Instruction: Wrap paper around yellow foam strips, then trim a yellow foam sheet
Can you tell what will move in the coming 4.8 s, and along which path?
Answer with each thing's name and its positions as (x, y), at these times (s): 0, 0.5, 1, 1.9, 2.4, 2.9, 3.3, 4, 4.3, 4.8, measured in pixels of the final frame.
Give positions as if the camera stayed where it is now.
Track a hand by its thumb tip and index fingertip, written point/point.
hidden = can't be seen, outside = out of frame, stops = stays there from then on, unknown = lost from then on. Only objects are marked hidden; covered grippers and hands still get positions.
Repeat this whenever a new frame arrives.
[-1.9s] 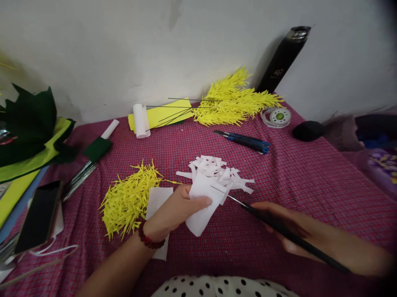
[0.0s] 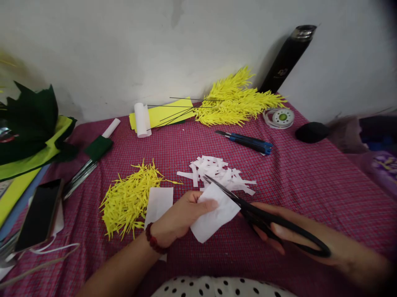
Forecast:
black-handled scissors: (261, 216) (261, 211) (272, 221) (261, 217) (258, 217) (256, 217) (254, 216) (264, 217) (267, 217) (262, 215)
white paper piece: (215, 212) (214, 209) (205, 198) (207, 198) (205, 199) (212, 212) (213, 213) (205, 192) (208, 195) (208, 195)
left hand: (220, 204)/(221, 208) (222, 213)/(220, 206) (213, 199)/(210, 193) (215, 197)/(213, 193) (214, 198)/(212, 193) (221, 212)/(220, 206) (221, 213)/(222, 207) (212, 196)/(211, 191) (215, 198)/(214, 195) (214, 197)/(212, 195)
right hand: (270, 229)/(258, 232) (268, 223)/(254, 223) (275, 241)/(248, 210) (264, 234)/(238, 212) unknown

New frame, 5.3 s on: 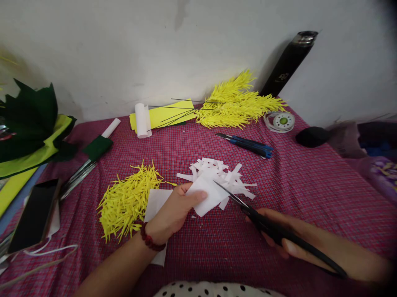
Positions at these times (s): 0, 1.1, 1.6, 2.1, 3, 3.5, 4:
black-handled scissors: (268, 224) (258, 217) (273, 226) (261, 222) (261, 222) (252, 216) (255, 211)
white paper piece: (207, 193) (218, 206) (204, 189) (208, 195) (204, 194) (213, 203) (212, 196)
left hand: (210, 194)/(210, 192) (220, 209)/(219, 205) (207, 192)/(206, 187) (213, 197)/(213, 193) (208, 189)/(209, 190) (217, 198)/(217, 200) (217, 202)/(216, 195)
right hand: (278, 246)/(250, 227) (259, 227)/(241, 218) (280, 243)/(245, 215) (266, 239)/(237, 218) (268, 238)/(245, 227) (256, 231)/(233, 217) (257, 224)/(237, 211)

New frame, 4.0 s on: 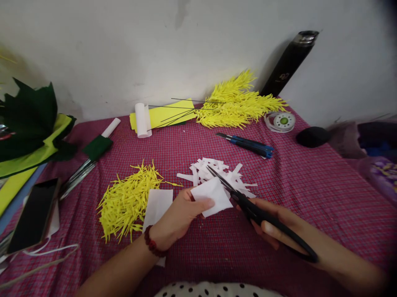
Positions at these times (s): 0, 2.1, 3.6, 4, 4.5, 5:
black-handled scissors: (256, 211) hidden (257, 223) (256, 223) (250, 221) (244, 218)
white paper piece: (212, 196) (205, 196) (202, 193) (202, 193) (202, 193) (207, 200)
left hand: (217, 202)/(217, 195) (210, 192)/(211, 194) (208, 191)/(208, 193) (208, 190)/(208, 194) (208, 191)/(208, 192) (215, 198)/(213, 202)

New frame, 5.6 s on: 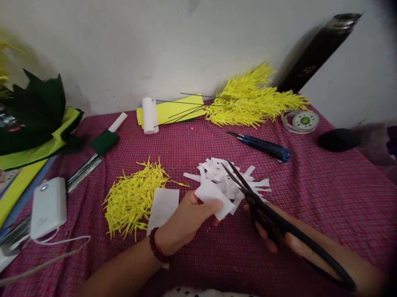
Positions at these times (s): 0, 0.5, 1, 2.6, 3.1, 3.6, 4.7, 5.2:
white paper piece: (215, 199) (209, 191) (209, 192) (212, 191) (216, 197) (218, 200) (216, 193) (211, 191)
left hand: (225, 202)/(223, 206) (218, 193)/(217, 197) (218, 195)/(220, 198) (211, 187)/(212, 193) (216, 190)/(217, 199) (216, 191)/(217, 203) (219, 195)/(212, 194) (216, 191)/(211, 189)

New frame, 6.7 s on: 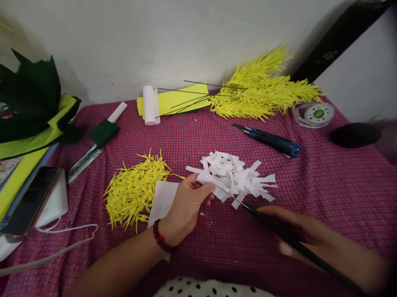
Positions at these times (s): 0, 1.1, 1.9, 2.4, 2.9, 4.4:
black-handled scissors: hidden hidden (275, 227) (280, 229) (285, 230) (275, 226)
white paper piece: (213, 186) (216, 184) (223, 192) (217, 184) (213, 179) (220, 186)
left hand: (217, 185)/(212, 183) (218, 184)/(216, 191) (222, 188)/(221, 197) (217, 181)/(214, 186) (220, 185)/(213, 177) (221, 186)/(219, 191)

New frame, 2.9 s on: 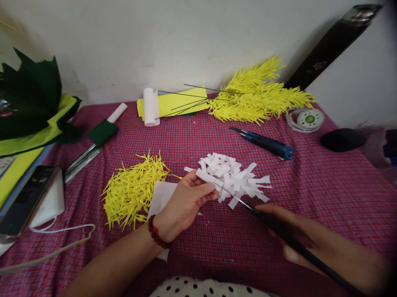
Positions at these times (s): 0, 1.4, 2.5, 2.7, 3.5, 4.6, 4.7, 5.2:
black-handled scissors: (279, 229) (269, 226) (293, 210) (298, 207) (320, 196) stops
white paper piece: (210, 179) (217, 186) hidden hidden hidden hidden hidden hidden
long white paper sheet: (160, 205) (160, 205) (160, 205) (160, 205) (160, 205) (182, 203) (188, 200) (167, 173)
left hand: (218, 185)/(211, 177) (218, 186)/(217, 191) (211, 177)/(206, 206) (204, 175)/(207, 203) (15, 152)/(17, 221) (165, 229)/(166, 210) (175, 235)/(172, 217) (156, 204)/(159, 191)
right hand: (276, 249)/(253, 208) (266, 243)/(248, 211) unknown

